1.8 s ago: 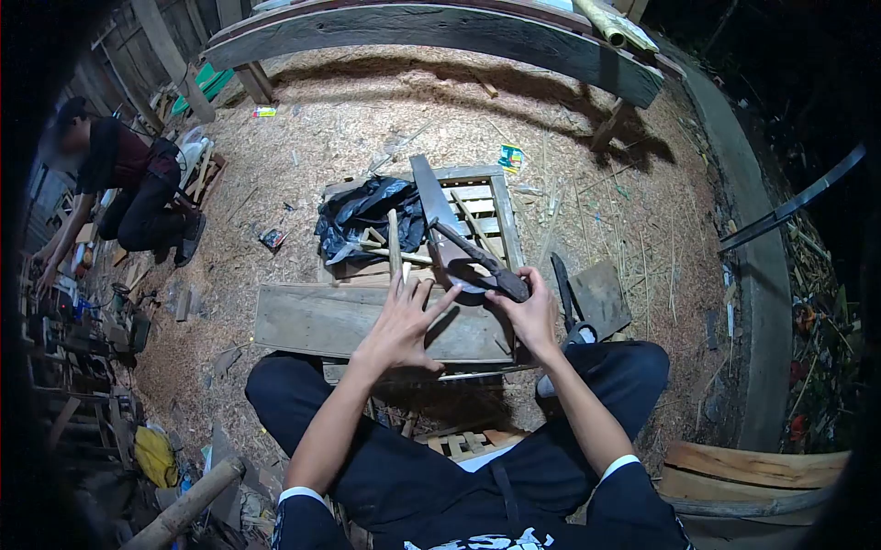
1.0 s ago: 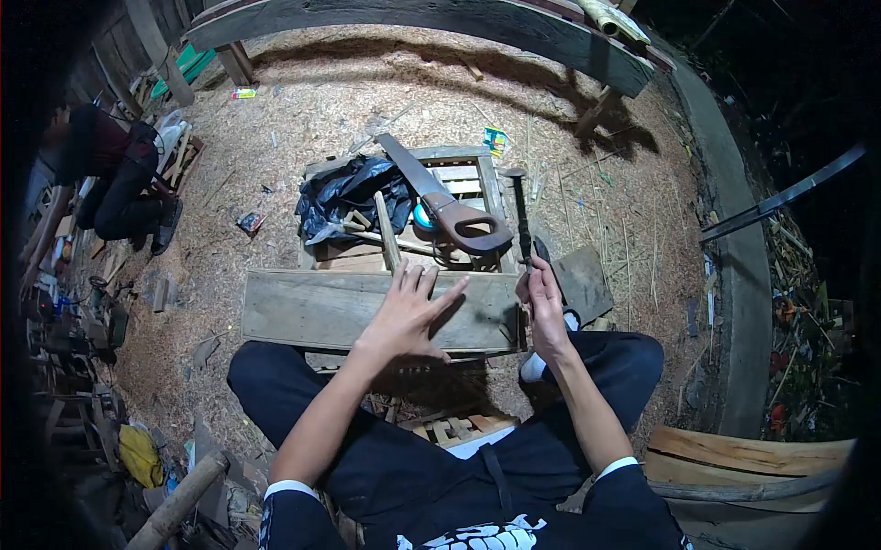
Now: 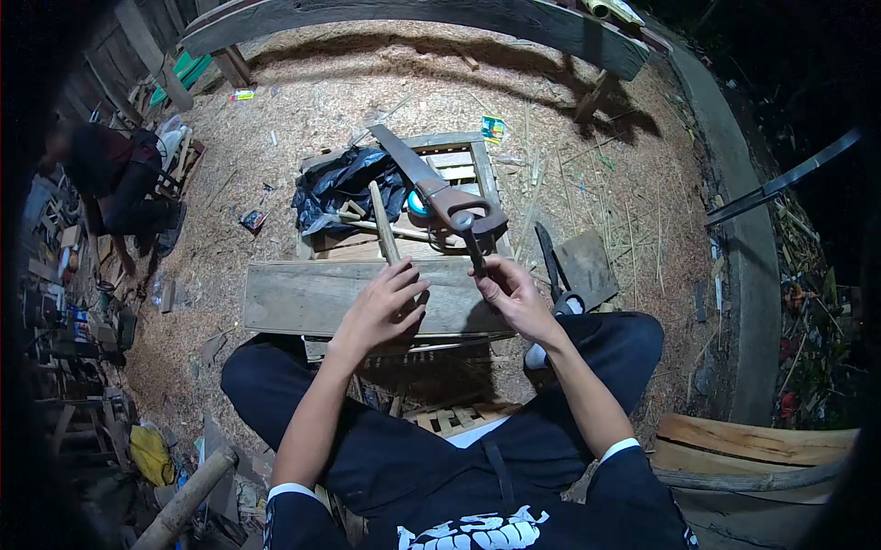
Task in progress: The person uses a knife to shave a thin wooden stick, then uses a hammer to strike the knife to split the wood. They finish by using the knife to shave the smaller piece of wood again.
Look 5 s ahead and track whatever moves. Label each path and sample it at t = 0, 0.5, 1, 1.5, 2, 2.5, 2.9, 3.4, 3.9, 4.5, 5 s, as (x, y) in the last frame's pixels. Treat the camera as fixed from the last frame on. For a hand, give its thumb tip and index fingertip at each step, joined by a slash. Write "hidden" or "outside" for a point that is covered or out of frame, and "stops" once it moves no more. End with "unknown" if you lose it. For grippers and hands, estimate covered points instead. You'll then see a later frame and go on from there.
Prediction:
dark metal chisel: (475, 254) (472, 266) (490, 266) (481, 268) (481, 294) (480, 278) (486, 276) (477, 276) (465, 273) (478, 278) (477, 277)
wooden-handled hammer: (392, 256) (379, 254) (328, 250) (375, 265) (364, 250) (386, 281) (410, 290) (431, 351) (470, 451) (464, 403) (349, 431)
left hand: (419, 305)/(427, 279) (413, 303)/(420, 280) (384, 275)/(383, 259) (393, 299)/(366, 261) (392, 266)/(384, 250) (398, 298)/(397, 283) (401, 314)/(388, 277) (394, 342)/(383, 308) (419, 357)/(412, 323) (395, 345)/(380, 308) (355, 338)/(336, 287)
right hand: (475, 276)/(469, 266) (472, 288)/(465, 275) (480, 288)/(477, 273) (475, 290)/(470, 277) (471, 302)/(470, 287) (475, 296)/(473, 280) stops

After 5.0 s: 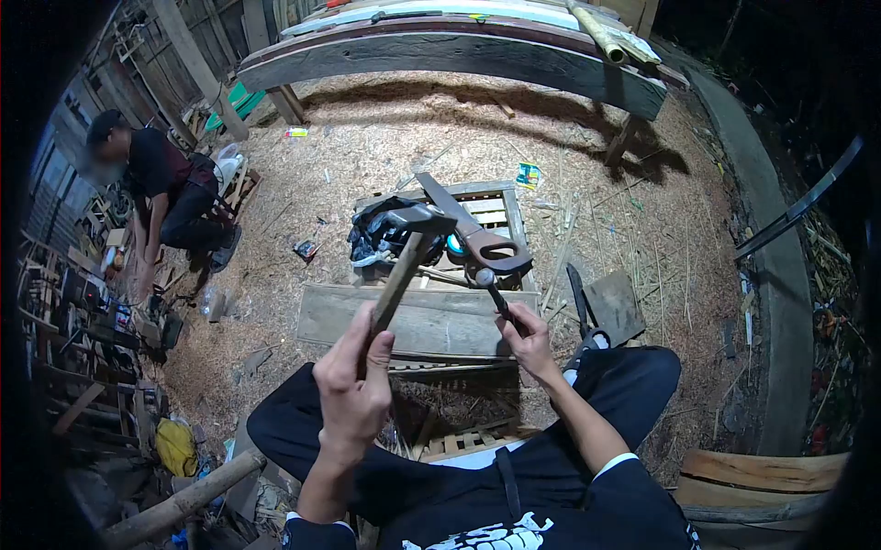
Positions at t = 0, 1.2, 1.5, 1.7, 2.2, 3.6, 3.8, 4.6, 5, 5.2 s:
dark metal chisel: (501, 305) (500, 308) (499, 305) (501, 306) (503, 307) (500, 306) (502, 307) (530, 317) (554, 331) (557, 319)
wooden-handled hammer: (394, 291) (432, 323) (380, 295) (430, 325) (385, 298) (399, 304) (447, 326) (426, 274) (439, 271) (438, 272)
left hand: (395, 331)/(385, 294) (421, 347)/(409, 326) (372, 332)/(362, 306) (419, 352)/(407, 332) (397, 335)/(388, 306) (390, 333)/(378, 306) (426, 348)/(417, 321) (426, 279)/(425, 276) (442, 271)/(443, 264) (445, 270)/(441, 259)
right hand: (497, 318)/(496, 303) (496, 321)/(496, 305) (497, 321)/(496, 306) (498, 322)/(496, 309) (498, 321)/(497, 307) (496, 322)/(496, 307) (497, 324)/(497, 309) (514, 329)/(515, 317) (528, 331)/(529, 325) (534, 322)/(534, 315)

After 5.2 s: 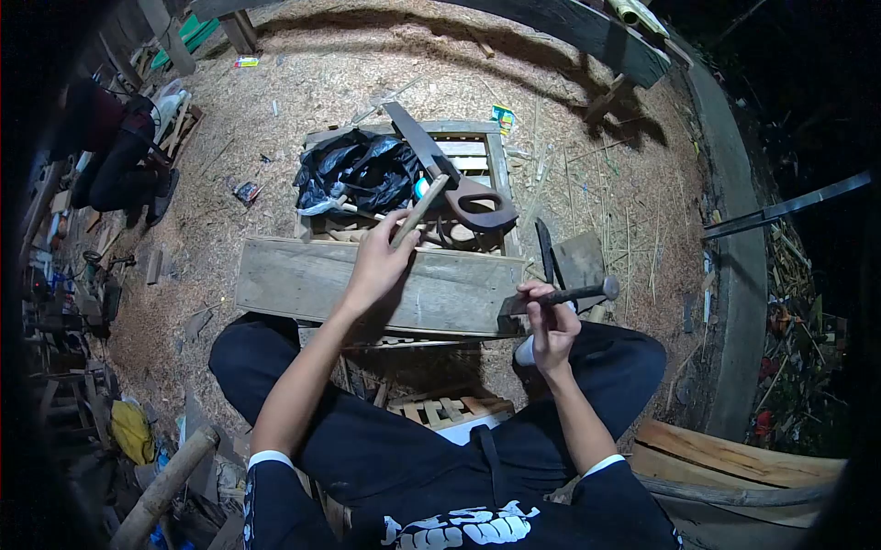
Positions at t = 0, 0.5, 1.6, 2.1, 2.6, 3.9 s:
dark metal chisel: (553, 298) (559, 274) (570, 280) (572, 278) (569, 283) (517, 283)
wooden-handled hammer: (407, 228) (407, 237) (398, 260) (398, 260) (398, 260) (399, 247)
left hand: (416, 227)/(411, 211) (416, 254)/(408, 218) (486, 313)/(498, 299) (492, 319)/(486, 303) (504, 316)/(501, 297) (451, 286)/(449, 269)
right hand: (526, 300)/(526, 291) (540, 277)/(540, 265) (551, 287)/(553, 275) (553, 283)/(553, 274) (550, 288)/(550, 277) (505, 299)/(506, 281)

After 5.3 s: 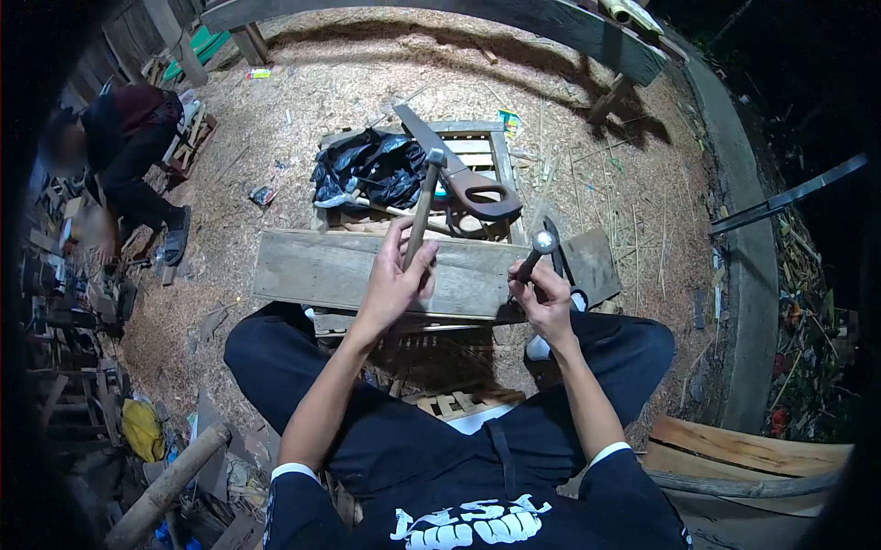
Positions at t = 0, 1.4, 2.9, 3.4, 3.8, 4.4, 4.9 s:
dark metal chisel: (529, 265) (507, 268) (521, 267) (518, 271) (525, 265) (545, 272) (568, 246)
wooden-handled hammer: (416, 238) (477, 284) (498, 281) (497, 299) (443, 272) (428, 240) (404, 252)
left hand: (435, 241)/(425, 220) (474, 301)/(457, 297) (487, 297)/(457, 309) (491, 312)/(461, 319) (444, 285)/(424, 307) (426, 243)/(419, 256) (427, 241)/(418, 228)
right hand: (510, 282)/(509, 268) (503, 285)/(507, 266) (512, 282)/(516, 265) (510, 285)/(513, 266) (515, 278)/(520, 259) (524, 282)/(525, 268) (553, 252)/(558, 239)

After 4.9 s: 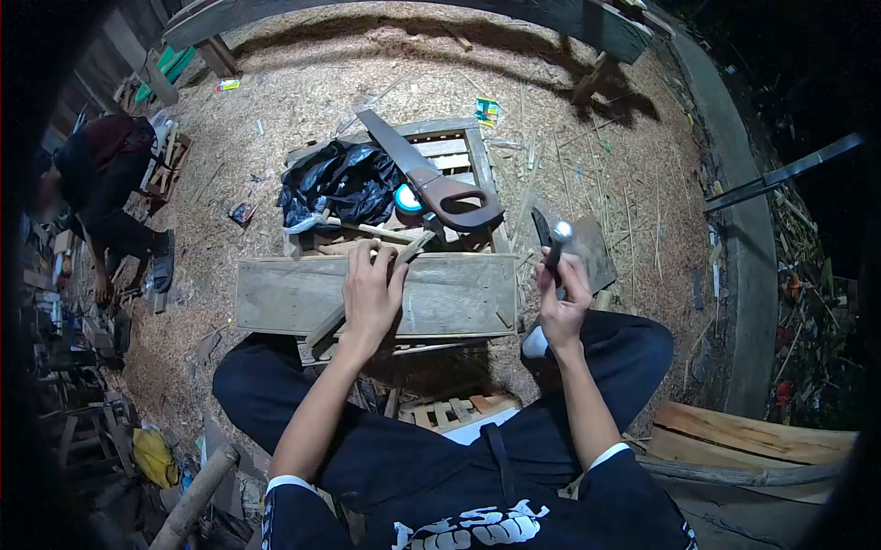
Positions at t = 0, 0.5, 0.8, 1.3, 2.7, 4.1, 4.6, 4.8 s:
dark metal chisel: (555, 257) (539, 251) (537, 253) (559, 252) (534, 251) (448, 269) (443, 246) (439, 242)
wooden-handled hammer: (379, 278) (379, 290) (379, 290) (379, 290) (379, 290) (387, 264) (390, 258) (408, 261)
left hand: (402, 262)/(392, 248) (460, 316)/(461, 295) (461, 325)/(475, 308) (493, 327)/(486, 313) (494, 328)/(494, 304) (387, 273)/(380, 248) (390, 272)/(383, 246) (407, 278)/(400, 250)
right hand: (538, 265)/(543, 250) (539, 270)/(544, 253) (537, 273)/(543, 256) (558, 269)/(564, 254) (540, 270)/(547, 254) (447, 275)/(428, 261) (440, 254)/(432, 236) (431, 255)/(433, 239)

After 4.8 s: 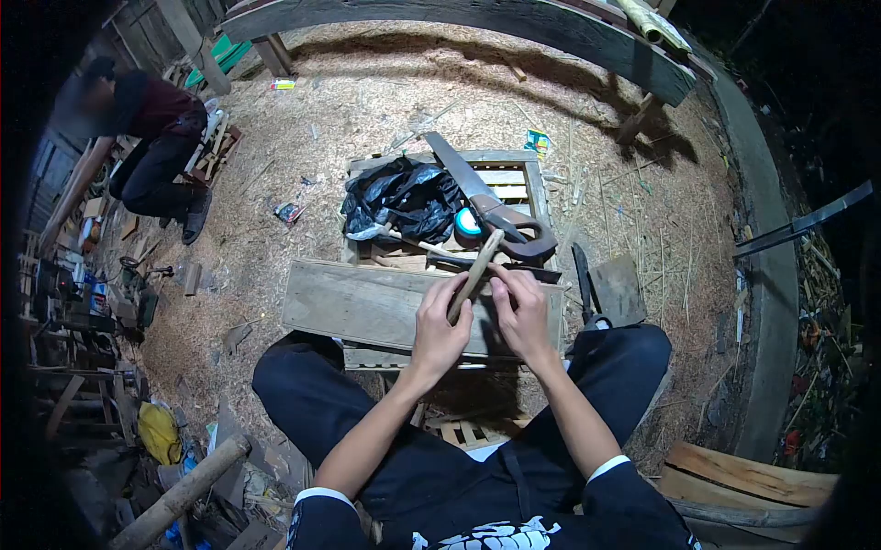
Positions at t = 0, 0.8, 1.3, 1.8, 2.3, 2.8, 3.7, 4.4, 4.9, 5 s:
wooden-handled hammer: (469, 282) (508, 277) (503, 275) (485, 293) (475, 292) (474, 306) (454, 299) stops
small wooden piece: hidden hidden hidden hidden hidden hidden (525, 328) (541, 340) stops
left hand: (466, 298)/(463, 271) (407, 246)/(404, 225) (398, 228)/(396, 217) (435, 257)/(433, 240) (445, 276)/(441, 257) (472, 287)/(471, 271) (523, 334)/(520, 316) (540, 343)/(531, 335) stops
right hand: (493, 279)/(495, 264) (497, 271)/(514, 241) (494, 274)/(507, 244) (479, 289)/(490, 247) (469, 292)/(482, 258) (478, 334)/(490, 301) (533, 326)/(532, 309) (550, 349)/(557, 330) (547, 343)/(551, 336) (547, 344)/(550, 336)

